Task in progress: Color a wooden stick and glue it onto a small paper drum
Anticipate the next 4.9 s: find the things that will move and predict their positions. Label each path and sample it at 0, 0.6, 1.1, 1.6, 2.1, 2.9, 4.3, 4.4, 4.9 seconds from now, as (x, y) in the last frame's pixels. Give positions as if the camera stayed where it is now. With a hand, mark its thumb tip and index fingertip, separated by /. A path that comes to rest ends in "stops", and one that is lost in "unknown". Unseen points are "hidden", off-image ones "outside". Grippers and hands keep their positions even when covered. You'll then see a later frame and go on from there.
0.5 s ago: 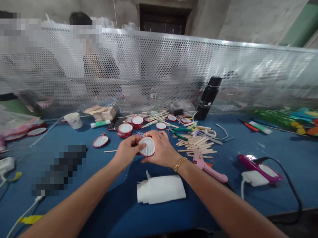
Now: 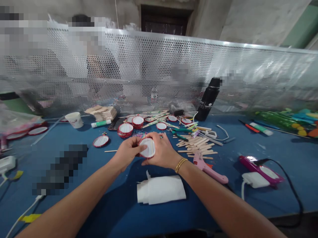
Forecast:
small red-rimmed white paper drum: (147, 147) (144, 141) (136, 135) (135, 135) (134, 135) (132, 133) (144, 140) (144, 141) (139, 137)
left hand: (149, 147)/(144, 144) (146, 140)/(141, 138) (137, 133)/(132, 133) (137, 133)/(131, 133) (137, 133)/(130, 133) (136, 132)/(129, 132) (144, 143)/(143, 134) (143, 142)/(140, 138) (138, 138)/(134, 137)
right hand: (142, 166)/(145, 138) (140, 155)/(147, 138) (140, 151)/(138, 152) (140, 151)/(139, 151) (139, 152)/(138, 152) (144, 146)/(142, 147) (145, 147)/(147, 134) (145, 148)/(147, 132) (149, 146)/(146, 148)

